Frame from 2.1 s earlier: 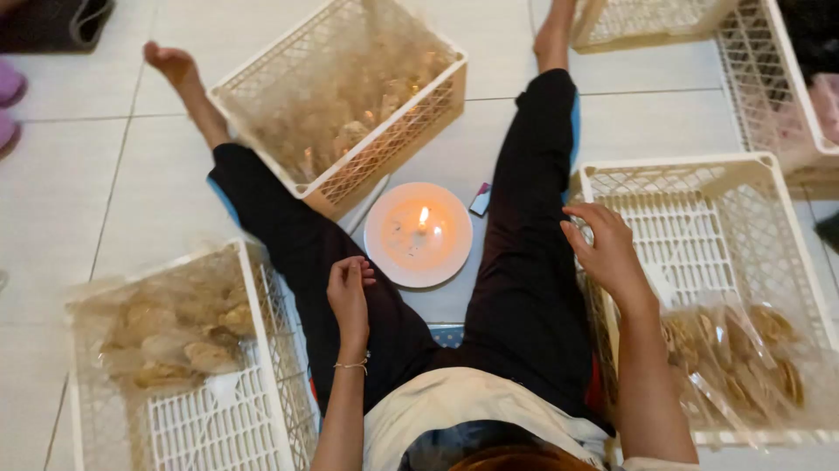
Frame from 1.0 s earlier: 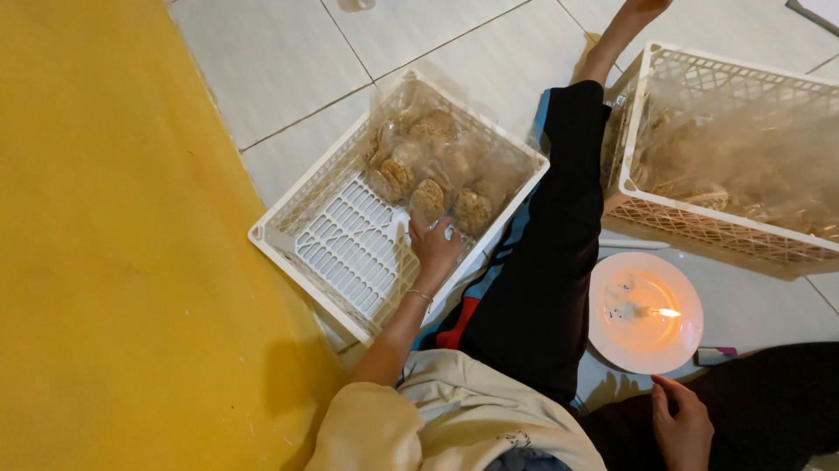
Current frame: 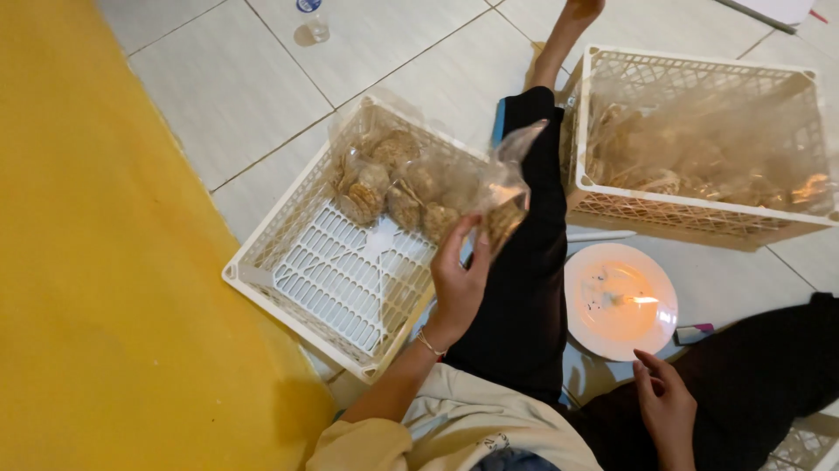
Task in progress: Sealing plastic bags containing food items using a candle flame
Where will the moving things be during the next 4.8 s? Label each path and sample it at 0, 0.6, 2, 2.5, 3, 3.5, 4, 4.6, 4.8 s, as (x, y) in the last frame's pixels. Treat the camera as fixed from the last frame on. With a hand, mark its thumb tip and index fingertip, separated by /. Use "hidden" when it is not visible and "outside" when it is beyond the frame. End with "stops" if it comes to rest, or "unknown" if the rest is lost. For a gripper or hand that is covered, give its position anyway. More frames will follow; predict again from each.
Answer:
clear plastic bag of round crackers: (502, 213) (616, 346) (611, 345) (632, 351) (609, 340) (626, 343) (621, 341) (635, 350) (635, 351)
left hand: (483, 237)/(482, 216) (631, 325)/(601, 282) (619, 323)/(597, 340) (620, 333)/(604, 324) (602, 336)/(589, 315) (633, 329)/(631, 308) (621, 342)/(622, 311) (618, 367)/(625, 324) (615, 368)/(626, 325)
right hand: (639, 364)/(638, 352) (605, 357)/(621, 324) (581, 365)/(612, 324) (612, 368)/(632, 324) (627, 353)/(632, 328) (576, 359)/(626, 317) (580, 359)/(618, 323) (588, 365)/(613, 332) (586, 365)/(609, 331)

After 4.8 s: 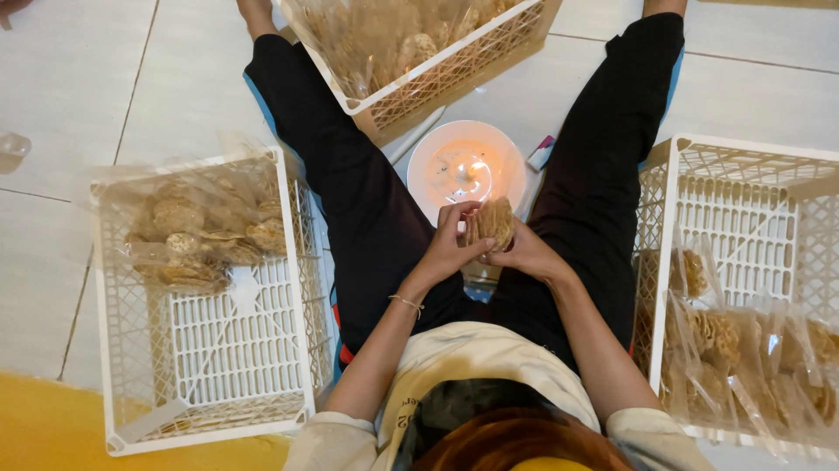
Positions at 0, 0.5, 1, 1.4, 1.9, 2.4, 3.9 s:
left hand: (495, 246)/(481, 203) (497, 247)/(476, 201) (501, 257)/(489, 207) (494, 249)/(474, 219) (490, 239)/(472, 227) (503, 245)/(472, 217) (496, 251)/(488, 226)
right hand: (475, 260)/(475, 216) (487, 262)/(483, 216) (491, 249)/(489, 212) (489, 237)/(489, 206) (491, 221)/(488, 205) (515, 198)/(515, 183) (526, 205)/(522, 183)

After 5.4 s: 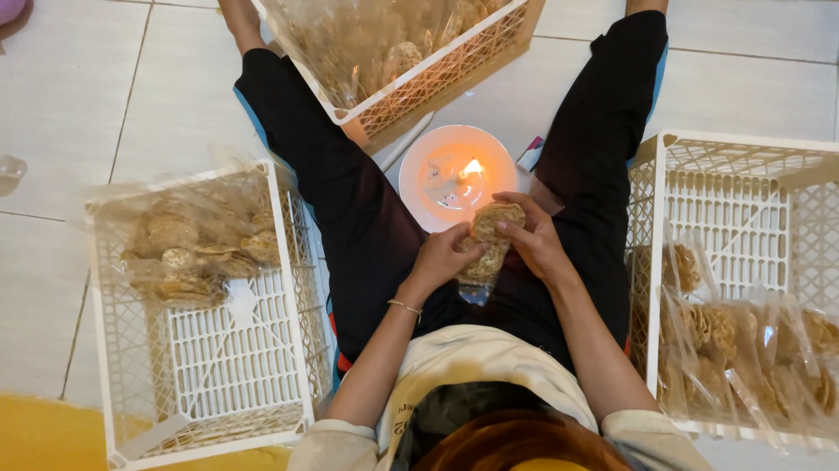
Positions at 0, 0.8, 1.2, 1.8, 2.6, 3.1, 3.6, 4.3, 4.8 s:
clear plastic bag of round crackers: (492, 238) (495, 239) (490, 234) (481, 235) (474, 238) (466, 238) (469, 236) (462, 238) (460, 238)
left hand: (490, 250)/(477, 236) (490, 256)/(481, 235) (489, 247)/(477, 235) (488, 258)/(481, 226) (467, 224)/(465, 224) (456, 215)/(456, 215) (458, 216)/(457, 217) (447, 213)/(445, 212) (443, 213)/(446, 203)
right hand: (497, 224)/(499, 199) (503, 223)/(507, 204) (493, 233)/(493, 207) (494, 230)/(495, 192) (505, 213)/(504, 205) (504, 211)/(503, 204) (506, 207)/(503, 200) (504, 211)/(499, 204) (493, 218)/(494, 202)

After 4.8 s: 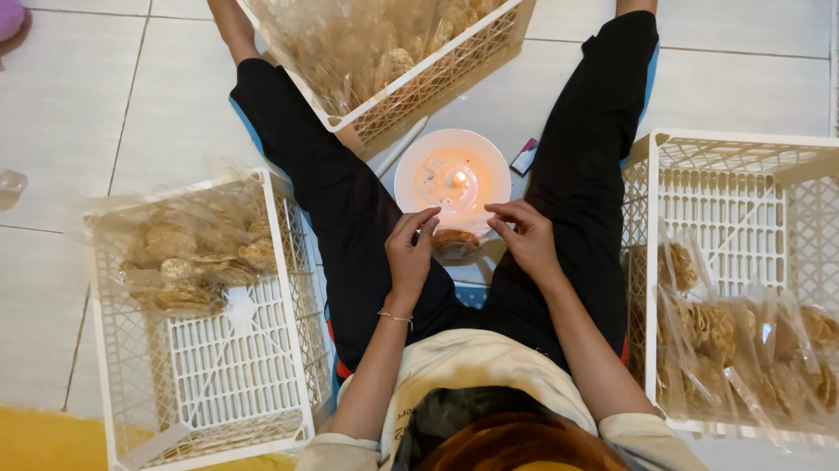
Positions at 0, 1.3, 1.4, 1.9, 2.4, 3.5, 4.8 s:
clear plastic bag of round crackers: (455, 241) (475, 242) (476, 242) (480, 240) (476, 240) (472, 240) (478, 236)
left hand: (438, 217)/(440, 206) (475, 219)/(472, 221) (476, 220)/(471, 222) (478, 222)/(470, 227) (479, 218)/(476, 230) (475, 214)/(471, 228) (476, 217)/(476, 220)

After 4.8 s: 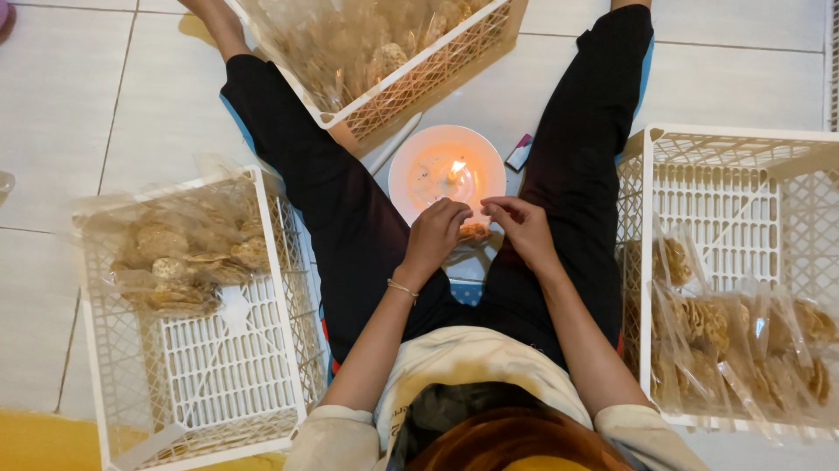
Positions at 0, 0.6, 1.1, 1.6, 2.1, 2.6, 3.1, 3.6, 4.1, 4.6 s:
left hand: (469, 212)/(470, 215) (457, 218)/(457, 219) (450, 213)/(451, 214) (467, 211)/(463, 209) (474, 211)/(470, 215) (470, 210)/(468, 215) (468, 211)/(470, 215) (467, 213)/(471, 214) (457, 214)/(459, 215) (447, 210)/(448, 215)

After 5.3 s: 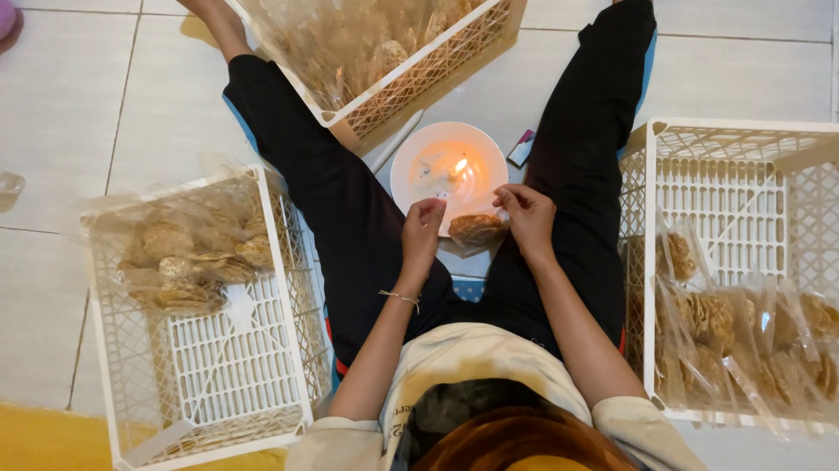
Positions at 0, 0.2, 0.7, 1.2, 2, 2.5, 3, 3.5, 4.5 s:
clear plastic bag of round crackers: (476, 228) (475, 228) (472, 229) (468, 231) (470, 232) (456, 231) stops
left hand: (442, 201)/(436, 201) (452, 208)/(448, 205) (445, 203)/(444, 205) (443, 202)/(442, 201) (440, 202)/(440, 203) (423, 200)/(422, 205) (409, 201)/(411, 206) stops
right hand: (499, 190)/(494, 189) (499, 190)/(495, 190) (502, 186)/(491, 187) (494, 193)/(490, 192) (491, 192)/(488, 193) (478, 190)/(475, 192) (455, 185)/(456, 189) (451, 184)/(453, 187) (449, 179)/(451, 186)

